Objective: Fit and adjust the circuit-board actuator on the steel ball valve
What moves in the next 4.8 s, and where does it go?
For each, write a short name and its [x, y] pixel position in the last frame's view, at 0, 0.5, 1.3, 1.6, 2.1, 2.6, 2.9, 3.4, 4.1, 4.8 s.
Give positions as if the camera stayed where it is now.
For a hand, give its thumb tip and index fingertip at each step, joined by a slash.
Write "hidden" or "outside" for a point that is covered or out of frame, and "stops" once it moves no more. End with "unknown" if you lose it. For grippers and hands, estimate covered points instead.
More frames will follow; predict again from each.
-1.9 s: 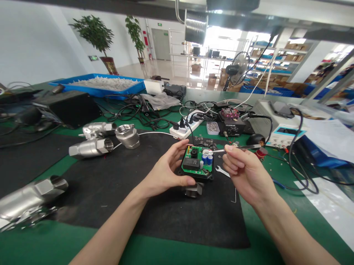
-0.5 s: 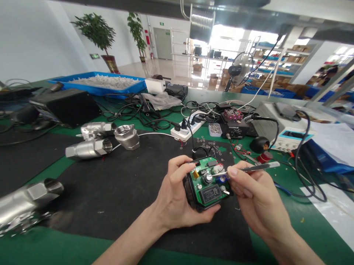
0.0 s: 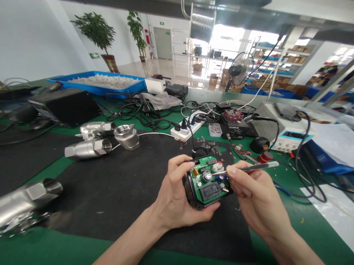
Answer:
metal tweezers: [246, 169] [246, 169] [244, 168] [244, 171] [242, 168] [244, 169] [246, 171] [248, 173] [246, 172] [255, 175]
small silver screw with washer: [207, 176] [207, 176] [208, 176] [208, 181] [208, 181] [208, 183] [209, 185] stops
left hand: [212, 203]/[195, 165] [212, 203]/[195, 165] [210, 204]/[198, 170] [208, 210]/[199, 178] [208, 209]/[198, 181] [208, 210]/[199, 182] [208, 211]/[202, 185] [207, 211]/[202, 185] [208, 211]/[208, 189] [208, 212]/[203, 187]
right hand: [231, 166]/[235, 179] [230, 168]/[235, 180] [229, 167]/[231, 177] [228, 171]/[228, 178] [228, 171]/[229, 178] [228, 174]/[230, 181] [229, 175]/[231, 183] [228, 176]/[232, 184] [228, 174]/[231, 183] [231, 176]/[237, 187]

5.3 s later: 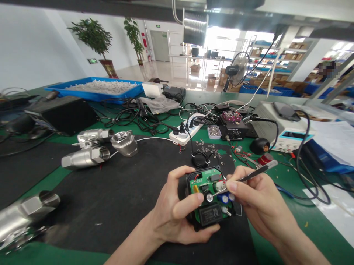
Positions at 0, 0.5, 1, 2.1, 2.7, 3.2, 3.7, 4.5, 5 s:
circuit-board actuator with steel ball valve: [209, 199] [208, 199] [208, 198] [208, 199] [210, 200] [208, 202] [208, 203] [200, 188] [200, 187]
metal tweezers: [246, 178] [245, 179] [246, 179] [247, 182] [253, 184] [264, 174] [269, 181] hidden hidden
left hand: [209, 223]/[200, 198] [209, 222]/[200, 198] [209, 222]/[200, 198] [208, 222]/[200, 198] [209, 223]/[209, 203] [209, 226]/[196, 196] [208, 227]/[209, 206] [202, 192]/[195, 169] [199, 188]/[192, 164]
right hand: [229, 184]/[232, 189] [230, 181]/[234, 190] [228, 183]/[234, 193] [229, 185]/[234, 194] [235, 185]/[244, 197] [250, 170]/[258, 184] [248, 179]/[250, 183] [251, 180]/[247, 172] [254, 203]/[252, 185]

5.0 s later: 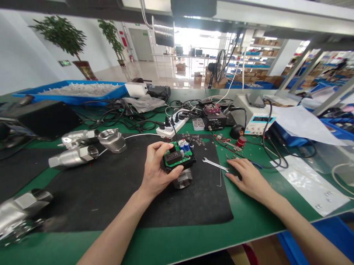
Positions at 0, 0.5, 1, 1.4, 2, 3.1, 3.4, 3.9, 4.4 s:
circuit-board actuator with steel ball valve: [180, 163] [193, 158] [192, 155] [179, 171] [190, 175] [182, 177] [180, 173] stops
small open-end wrench: [216, 165] [216, 165] [216, 165] [216, 165] [216, 165] [216, 165] [212, 163] [211, 164] [211, 156]
left hand: [180, 165]/[172, 146] [201, 159]/[195, 138] [199, 146]/[192, 131] [184, 158]/[173, 142] [196, 168]/[185, 148] [182, 168]/[186, 162] [178, 159]/[185, 161] stops
right hand: [229, 174]/[228, 162] [208, 186]/[209, 165] [184, 179]/[192, 162] [174, 207]/[181, 179] [186, 211]/[187, 183] [191, 214]/[185, 181] [209, 166]/[211, 163] [214, 168]/[215, 167] [208, 161]/[206, 156]

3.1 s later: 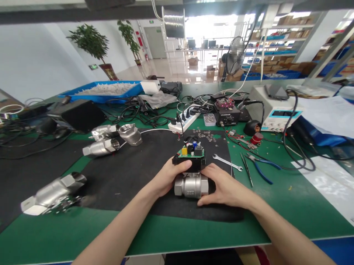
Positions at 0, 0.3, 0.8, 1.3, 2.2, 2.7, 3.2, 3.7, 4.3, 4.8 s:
circuit-board actuator with steel ball valve: [191, 172] [190, 168] [188, 167] [188, 168] [183, 171] [184, 173] [185, 173] [183, 172] [186, 170] [182, 170]
small open-end wrench: [227, 163] [221, 160] [219, 161] [215, 154] hidden hidden hidden [203, 175] [209, 176] [189, 180]
left hand: [191, 162]/[196, 157] [187, 154]/[195, 156] [186, 154]/[195, 154] [185, 155]/[194, 154] [190, 174]/[195, 159] [190, 173]/[186, 157] [188, 172]/[185, 159] [186, 174]/[184, 159] [190, 175]/[186, 158] [179, 161]/[189, 158]
right hand: [200, 208]/[195, 176] [219, 162]/[222, 159] [225, 165]/[225, 163] [218, 157]/[216, 152] [197, 172]/[207, 174] [199, 175]/[211, 179] [207, 187]/[203, 181] [204, 176]/[210, 176] [212, 183]/[214, 179] [190, 179]/[190, 175]

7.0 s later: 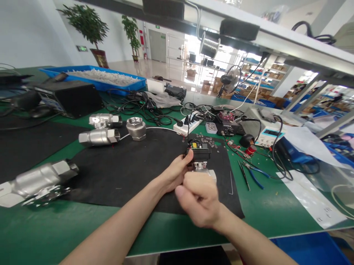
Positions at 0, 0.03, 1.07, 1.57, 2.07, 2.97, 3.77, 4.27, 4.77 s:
right hand: [180, 185]/[194, 201] [189, 177]/[201, 196] unknown

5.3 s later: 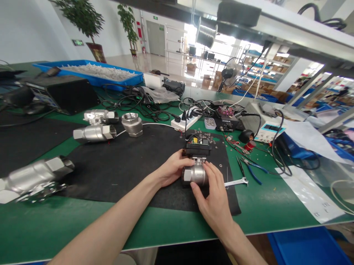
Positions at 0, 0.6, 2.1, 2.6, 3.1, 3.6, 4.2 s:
circuit-board actuator with steel ball valve: [196, 160] [197, 159] [188, 162] [193, 168] [189, 161] stops
small open-end wrench: [235, 183] [235, 183] hidden [232, 183] [234, 178] [216, 160] [210, 159]
left hand: [194, 163]/[199, 152] [189, 153]/[200, 155] [194, 154]/[195, 150] [202, 160]/[198, 153] [193, 149]/[194, 145] [193, 148]/[195, 147] [195, 150]/[195, 146]

